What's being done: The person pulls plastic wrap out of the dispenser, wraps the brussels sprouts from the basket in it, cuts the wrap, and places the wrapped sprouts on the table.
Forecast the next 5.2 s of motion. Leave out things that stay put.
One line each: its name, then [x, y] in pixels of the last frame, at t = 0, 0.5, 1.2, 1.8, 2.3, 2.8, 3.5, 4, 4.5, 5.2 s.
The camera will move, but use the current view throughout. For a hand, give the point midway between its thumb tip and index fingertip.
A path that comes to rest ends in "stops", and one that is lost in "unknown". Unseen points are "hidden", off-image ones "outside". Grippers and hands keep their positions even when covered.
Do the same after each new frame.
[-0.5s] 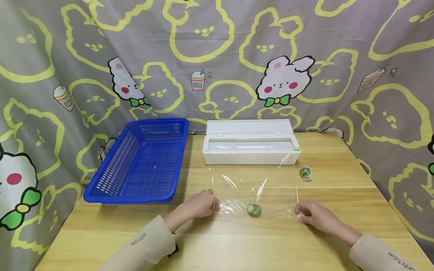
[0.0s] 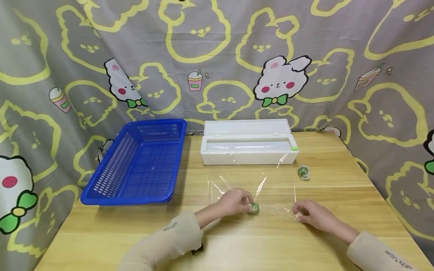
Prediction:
brussels sprout: [254, 209] [253, 208] [251, 205] [253, 205] [253, 203] [252, 199] [250, 193] [251, 189] [250, 187] [249, 181]
sheet of clear plastic wrap: [254, 192] [252, 192] [249, 187] [251, 188] [251, 187] [251, 184] [250, 180] [250, 176] [248, 175] [246, 171]
left hand: [254, 208] [250, 209] [249, 208] [251, 207] [252, 202] [250, 200] [253, 195] [249, 189] [249, 185] [247, 181]
right hand: [297, 220] [290, 215] [254, 207] [255, 208] [257, 203] [256, 195] [254, 193] [251, 190] [253, 187] [252, 182]

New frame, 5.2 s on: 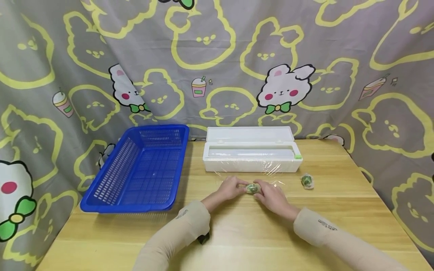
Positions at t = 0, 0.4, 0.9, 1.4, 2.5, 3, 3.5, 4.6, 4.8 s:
sheet of clear plastic wrap: [253, 180] [251, 178] [252, 178] [250, 177] [266, 179] stops
left hand: [250, 188] [249, 187] [248, 186] [247, 182] [246, 187] [248, 185] [276, 168] [299, 159] [298, 159]
right hand: [255, 190] [256, 189] [255, 186] [256, 184] [271, 172] [302, 152] [297, 156] stops

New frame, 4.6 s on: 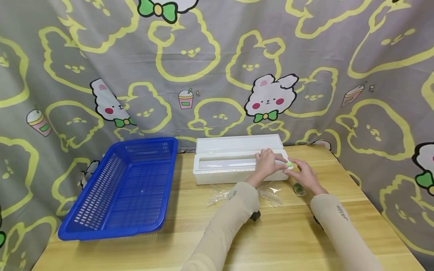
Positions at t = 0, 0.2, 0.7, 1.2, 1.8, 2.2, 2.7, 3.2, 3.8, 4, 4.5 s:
green slide cutter: [289, 165] [289, 165] [286, 165] [285, 166] [283, 166] [276, 166] [243, 167] [219, 168] [206, 168] [206, 168] [203, 168]
left hand: [289, 165] [288, 166] [286, 166] [284, 167] [282, 167] [276, 167] [245, 168] [219, 169] [204, 168] stops

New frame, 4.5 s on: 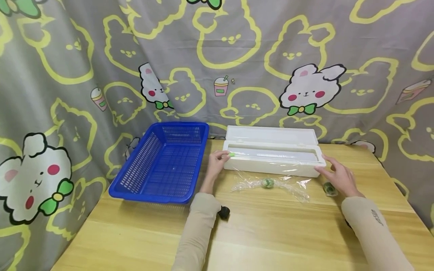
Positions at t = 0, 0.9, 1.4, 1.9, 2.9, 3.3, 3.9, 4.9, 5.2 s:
left hand: [230, 155] [228, 154] [226, 154] [224, 154] [235, 157] [235, 159] [234, 172] [233, 176] [239, 187]
right hand: [323, 161] [323, 161] [322, 161] [323, 161] [319, 168] [319, 171] [320, 180] [314, 186] [309, 190]

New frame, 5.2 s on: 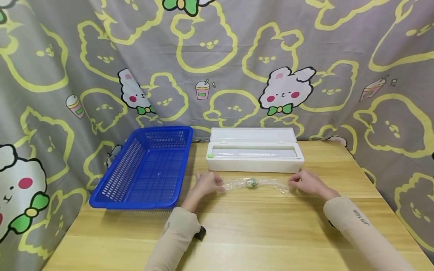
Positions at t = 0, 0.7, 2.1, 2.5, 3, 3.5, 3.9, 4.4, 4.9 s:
brussels sprout: [252, 184] [252, 186] [252, 188] [254, 200] [257, 209] [255, 210] stops
sheet of clear plastic wrap: [254, 184] [254, 186] [252, 187] [258, 204] [258, 215] [257, 215] [255, 214] [253, 207] [253, 207]
left hand: [224, 187] [221, 189] [249, 188] [253, 197] [259, 203] [258, 195] [257, 193] stops
right hand: [290, 185] [289, 189] [258, 191] [262, 209] [263, 222] [264, 232] [259, 236] [255, 210] [256, 201]

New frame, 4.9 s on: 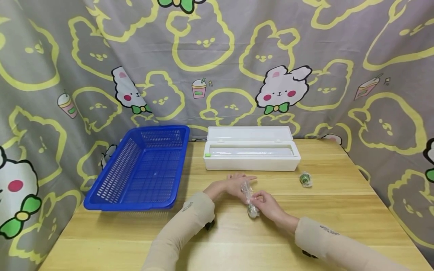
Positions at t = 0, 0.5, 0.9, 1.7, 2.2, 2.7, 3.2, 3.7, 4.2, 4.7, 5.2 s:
left hand: [254, 191] [255, 186] [255, 187] [255, 183] [257, 177] [261, 184] [261, 190] [259, 190] [258, 197] [255, 200] [259, 202]
right hand: [253, 200] [253, 199] [252, 210] [252, 211] [252, 209] [252, 208] [252, 205] [255, 212] [257, 212] [253, 211] [254, 215]

